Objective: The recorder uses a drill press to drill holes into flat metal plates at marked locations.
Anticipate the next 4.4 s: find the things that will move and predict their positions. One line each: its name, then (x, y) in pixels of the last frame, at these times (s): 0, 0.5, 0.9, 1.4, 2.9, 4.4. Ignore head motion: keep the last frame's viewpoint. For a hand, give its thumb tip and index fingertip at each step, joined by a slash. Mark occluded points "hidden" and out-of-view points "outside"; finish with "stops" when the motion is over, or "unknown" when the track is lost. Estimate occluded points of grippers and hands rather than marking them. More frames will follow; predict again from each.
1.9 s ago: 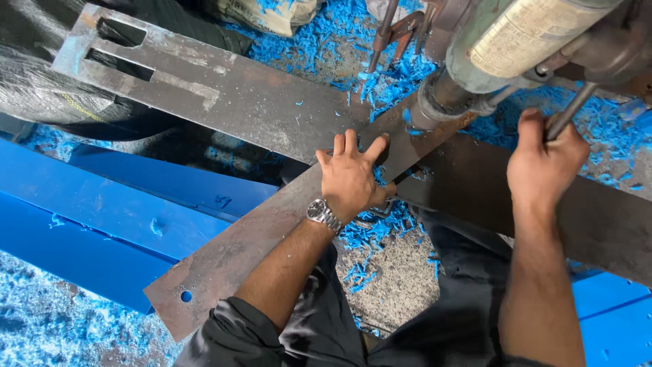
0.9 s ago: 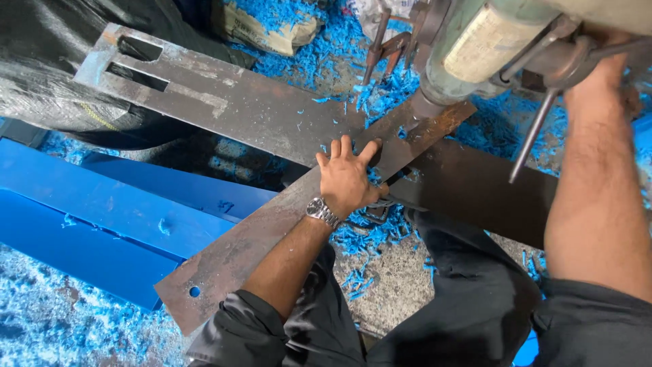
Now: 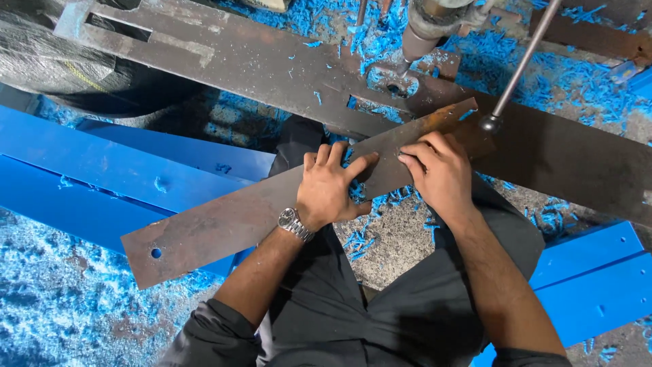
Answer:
rusty metal template plate with two holes: (290, 196) (288, 198) (292, 208) (286, 241) (310, 90) (286, 229)
blue plastic strip: hidden hidden (288, 182) (276, 213) hidden hidden
left hand: (366, 209)/(375, 155) (366, 214)/(374, 158) (361, 232)/(379, 186) (349, 269)/(375, 258) (383, 281)/(260, 237) (225, 297)/(237, 242)
right hand: (401, 159)/(405, 150) (441, 180)/(434, 189) (440, 188)/(452, 173) (327, 225)/(315, 201) (313, 277)/(390, 189) (338, 220)/(325, 215)

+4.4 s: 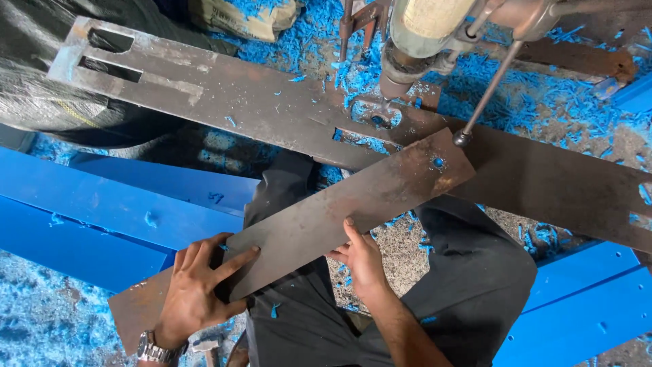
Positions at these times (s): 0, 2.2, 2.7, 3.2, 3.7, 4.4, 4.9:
rusty metal template plate with two holes: (301, 232) (284, 212) (290, 204) stops
drill press feed handle: (494, 84) (494, 84) (494, 84) (533, 55) (525, 82) (512, 93) (500, 93)
left hand: (244, 303)/(255, 246) (367, 189)/(354, 141) (381, 169)/(372, 118) stops

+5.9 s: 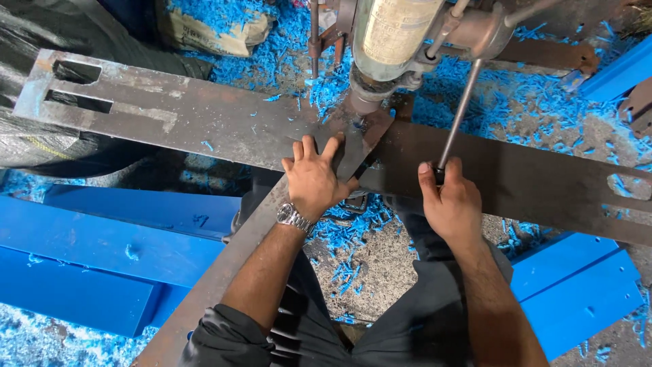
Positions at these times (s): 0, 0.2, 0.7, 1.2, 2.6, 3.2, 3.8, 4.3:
drill press feed handle: (461, 110) (463, 109) (465, 103) (464, 99) (473, 82) (498, 64) (504, 66) (513, 68)
right hand: (423, 168)/(440, 174) (424, 163)/(440, 170) (421, 152)/(438, 157) (425, 139)/(439, 145) (432, 101)/(467, 94) (450, 87)/(483, 70) (435, 60)/(449, 40) (461, 71)/(468, 83)

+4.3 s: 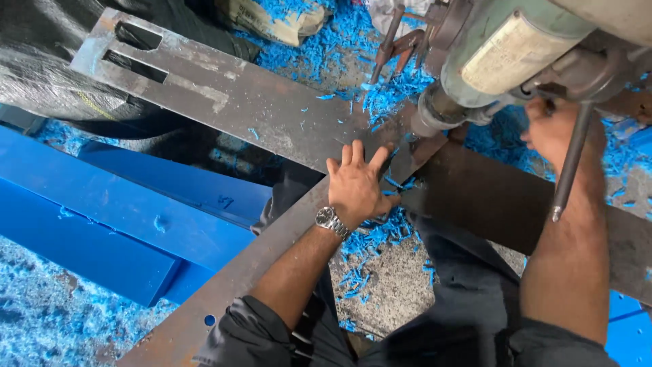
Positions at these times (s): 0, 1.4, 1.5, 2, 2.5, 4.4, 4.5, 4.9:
drill press feed handle: (586, 107) (573, 129) (570, 129) (565, 134) (564, 126) (549, 138) stops
right hand: (531, 102)/(534, 114) (543, 140)/(532, 158) (549, 141)/(541, 154) (540, 136)/(528, 148) (530, 123)/(523, 148) unknown

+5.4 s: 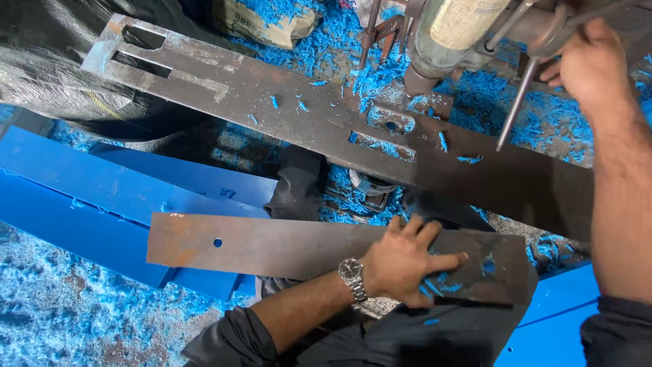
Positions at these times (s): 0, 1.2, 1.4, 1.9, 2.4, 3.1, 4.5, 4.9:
rusty metal template plate with two holes: (336, 252) (407, 260) (409, 257) (405, 268) (416, 249) (414, 251) (422, 255) (408, 223)
left hand: (427, 302)/(464, 256) (336, 309)/(378, 266) (338, 306)/(380, 261) (338, 308)/(379, 270) (315, 339)/(309, 299) (305, 331)/(300, 309) (344, 294)/(380, 252) (350, 253)/(382, 217)
right hand: (568, 20)/(570, 0) (591, 325)/(592, 336) (597, 321)/(596, 338) (597, 332)/(597, 353) (601, 343)/(602, 359) (599, 343)/(599, 356) (648, 305)/(631, 308) (589, 282)/(593, 299)

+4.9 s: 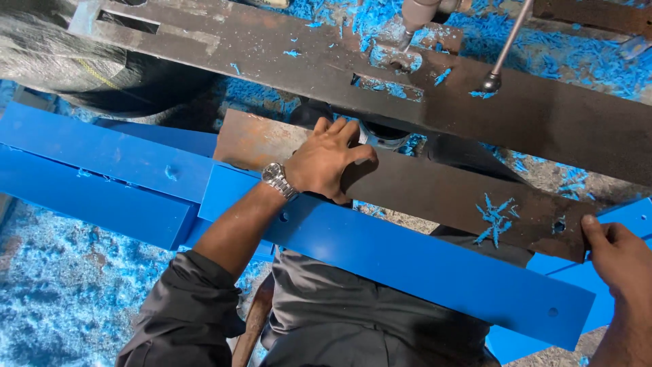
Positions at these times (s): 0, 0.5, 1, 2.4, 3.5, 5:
rusty metal template plate with two holes: (405, 186) (407, 184) (387, 161) (387, 161) (387, 161) (379, 152)
blue plastic strip: (392, 255) (410, 252) (454, 281) outside (593, 322) hidden
left hand: (343, 203)/(370, 162) (366, 189)/(366, 154) (360, 199)/(368, 173) (451, 247)/(460, 229) (452, 250)/(457, 233) (177, 246)/(185, 190)
right hand: (590, 220)/(597, 239) (454, 273)/(471, 231) (430, 307)/(435, 249) (504, 342)/(544, 362) (454, 336)/(501, 353) (472, 167)/(472, 164)

